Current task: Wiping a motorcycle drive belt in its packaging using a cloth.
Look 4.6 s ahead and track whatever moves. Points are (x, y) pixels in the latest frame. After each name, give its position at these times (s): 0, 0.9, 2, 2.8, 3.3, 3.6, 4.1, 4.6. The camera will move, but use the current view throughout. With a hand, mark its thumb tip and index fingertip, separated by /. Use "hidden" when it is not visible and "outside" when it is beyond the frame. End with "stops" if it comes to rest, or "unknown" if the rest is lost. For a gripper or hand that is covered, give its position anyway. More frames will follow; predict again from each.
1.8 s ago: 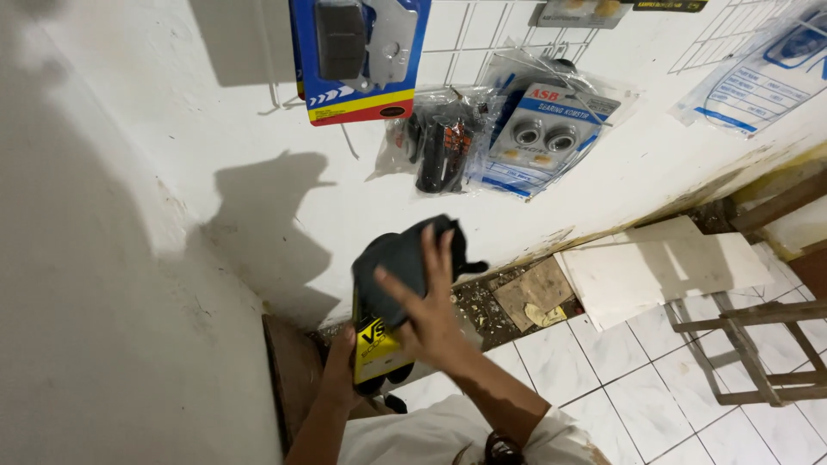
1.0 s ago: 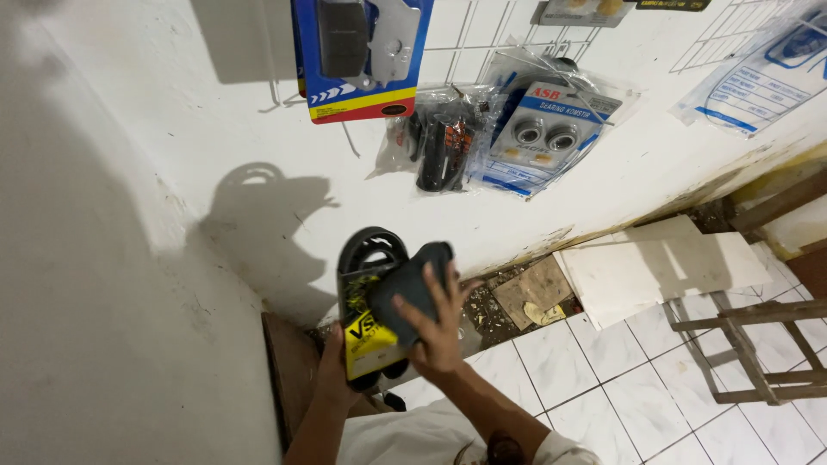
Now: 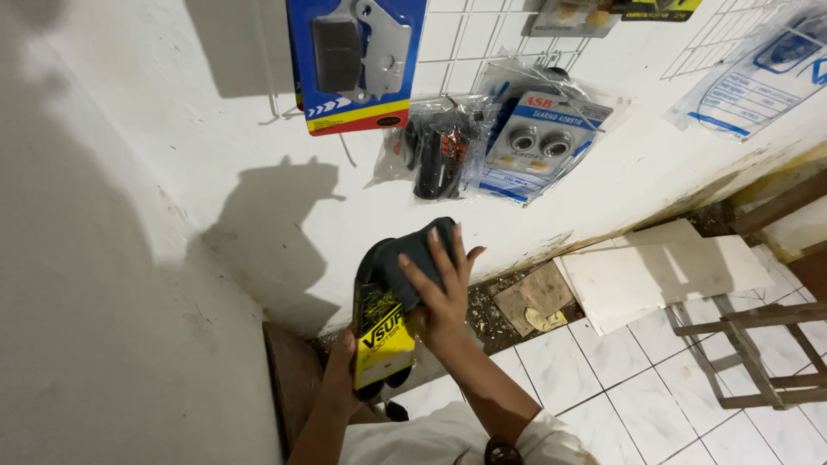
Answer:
black drive belt in yellow and black sleeve: (384, 319) (366, 285) (366, 284) (368, 292) (382, 304) stops
dark grey cloth: (416, 262) (399, 304) (394, 302) (395, 300) (408, 257) (402, 257) (417, 255) (391, 303)
left hand: (349, 333)/(376, 319) (333, 315)/(365, 302) (329, 308)/(360, 302) (336, 318)/(364, 310) (353, 327)/(380, 322) (340, 329)/(371, 322) (345, 332)/(379, 327) (342, 330)/(374, 322)
right hand: (412, 277)/(400, 259) (399, 329)/(390, 299) (390, 331)/(385, 281) (371, 333)/(390, 274) (397, 292)/(409, 240) (398, 294)/(401, 244) (406, 293)/(414, 238) (385, 329)/(386, 282)

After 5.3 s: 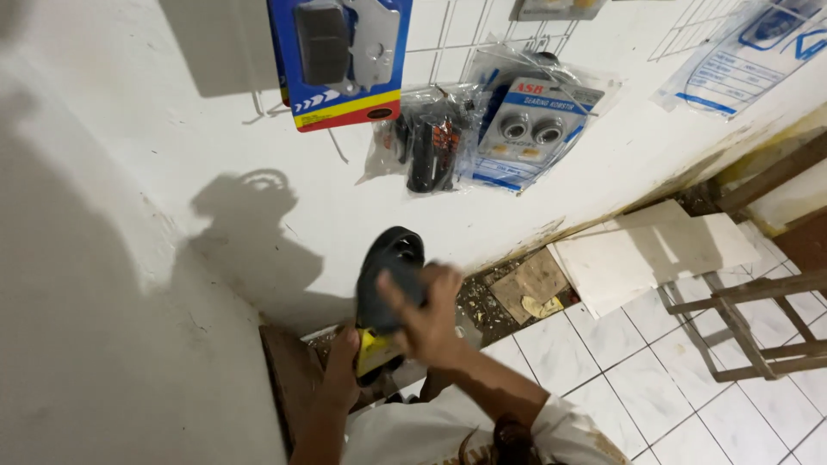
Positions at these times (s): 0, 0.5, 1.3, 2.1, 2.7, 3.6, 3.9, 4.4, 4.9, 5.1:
black drive belt in yellow and black sleeve: (386, 306) (385, 308) (388, 307) (358, 286) (339, 282) (353, 283) (344, 282) (346, 286) (355, 290) (360, 288)
dark grey cloth: (389, 293) (384, 320) (429, 263) (395, 349) (390, 364) (413, 313) (399, 351) (407, 331) (413, 310) (385, 362)
left hand: (346, 331)/(375, 324) (352, 334)/(379, 322) (357, 336)/(386, 327) (335, 325)/(368, 308) (328, 328)/(359, 306) (338, 329)/(367, 305) (330, 327)/(362, 304) (328, 329)/(357, 303) (327, 340)/(364, 316) (340, 334)/(374, 320)
right hand: (394, 308)/(384, 275) (381, 336)/(381, 297) (421, 295)/(432, 242) (400, 375)/(385, 338) (391, 382)/(385, 343) (408, 350)/(409, 294) (412, 368)/(396, 331) (410, 359)/(405, 310) (404, 339)/(411, 291) (394, 377)/(377, 347)

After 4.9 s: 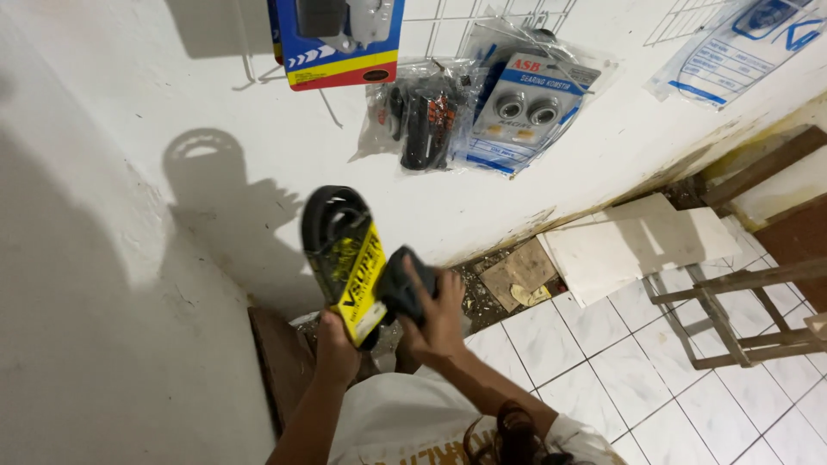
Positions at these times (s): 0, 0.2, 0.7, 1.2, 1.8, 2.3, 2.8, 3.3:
black drive belt in yellow and black sleeve: (346, 266) (352, 264) (344, 263) (367, 280) (363, 280) (366, 288) (380, 286) (371, 278)
dark grey cloth: (404, 284) (375, 334) (368, 319) (370, 295) (363, 319) (371, 294) (384, 296) (374, 350)
left hand: (318, 314)/(355, 292) (330, 308)/(365, 297) (311, 304)/(346, 293) (330, 308)/(358, 293) (326, 310)/(355, 302) (326, 317)/(356, 305) (339, 311)/(369, 300) (332, 315)/(368, 307)
right hand: (395, 313)/(403, 265) (385, 350)/(368, 319) (370, 342)/(357, 313) (357, 301)/(368, 276) (365, 321)/(369, 288) (380, 316)/(366, 272) (384, 315)/(382, 267) (402, 380)/(374, 342)

